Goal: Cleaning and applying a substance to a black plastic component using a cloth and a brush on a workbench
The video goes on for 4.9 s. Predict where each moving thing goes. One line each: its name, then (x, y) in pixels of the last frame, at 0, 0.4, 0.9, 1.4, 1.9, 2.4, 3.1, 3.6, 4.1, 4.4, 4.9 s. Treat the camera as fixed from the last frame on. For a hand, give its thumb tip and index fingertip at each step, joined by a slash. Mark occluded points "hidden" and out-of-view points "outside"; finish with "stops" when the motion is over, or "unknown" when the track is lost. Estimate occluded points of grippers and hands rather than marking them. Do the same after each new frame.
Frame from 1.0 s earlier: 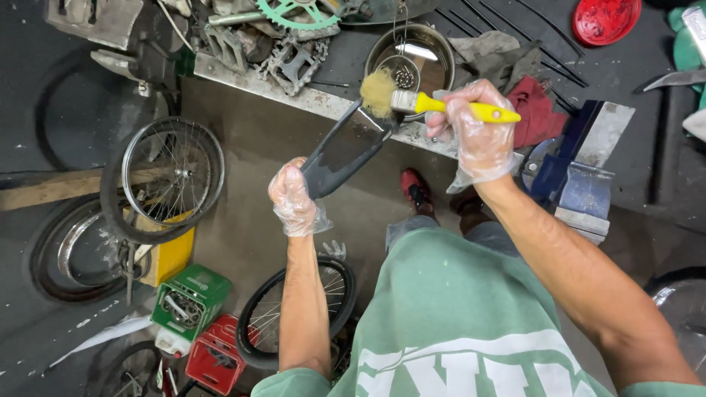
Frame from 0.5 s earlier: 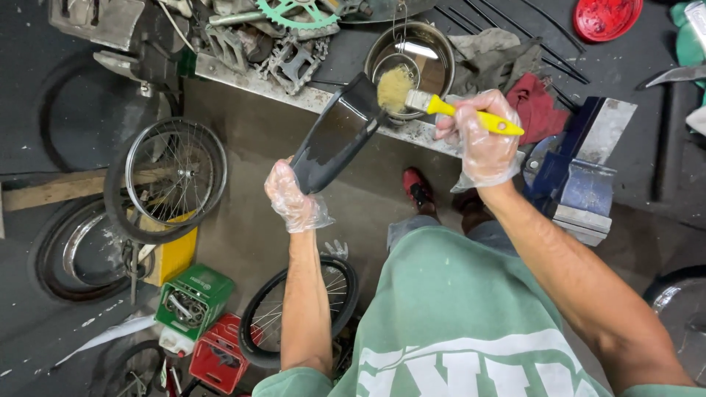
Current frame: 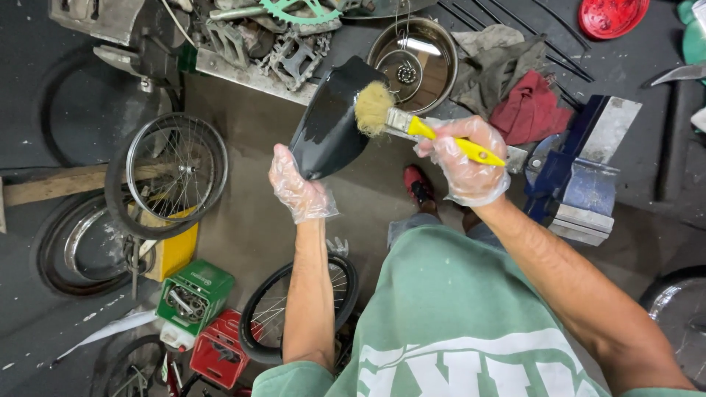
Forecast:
black plastic cover: (336, 119) (337, 123) (343, 120) (352, 117) (363, 93) (333, 92) (335, 55) (348, 66) (359, 83) (350, 86) (344, 92)
yellow-handled brush: (426, 131) (433, 122) (482, 89) (432, 125) (408, 147) (490, 86) (409, 134) (437, 128) (425, 151) (437, 147) (442, 151)
left hand: (295, 144)/(290, 140) (289, 134)/(301, 138) (292, 149)/(298, 151) (312, 148)/(326, 161) (312, 139)/(320, 144) (266, 126)/(281, 127) (302, 91)/(300, 89) (319, 107)/(317, 102) (331, 111)/(341, 98) (323, 111)/(331, 99) (295, 121)/(302, 117)
right hand: (436, 130)/(433, 129) (436, 126)/(434, 123) (498, 90)/(493, 91) (448, 130)/(447, 127) (421, 146)/(419, 146) (508, 91)/(511, 93) (427, 140)/(425, 136) (443, 138)/(442, 132) (439, 161)/(435, 155) (444, 156)/(442, 150) (443, 157)/(441, 151)

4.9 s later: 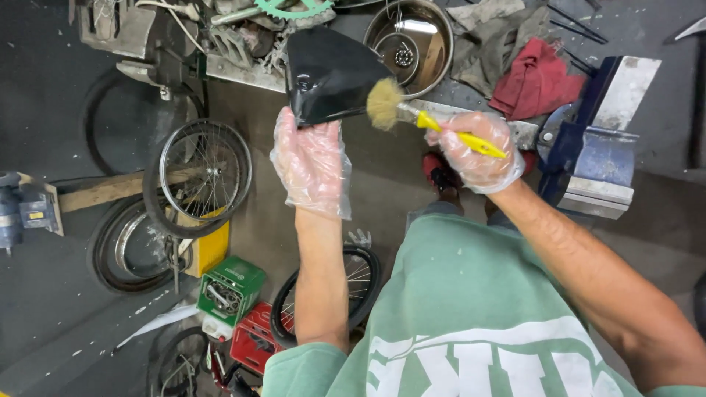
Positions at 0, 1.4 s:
black plastic cover: (333, 75) (403, 91)
yellow-handled brush: (435, 126) (484, 87)
left hand: (289, 108)/(295, 104) (342, 144)/(351, 106)
right hand: (437, 132)/(436, 126) (636, 125)/(627, 111)

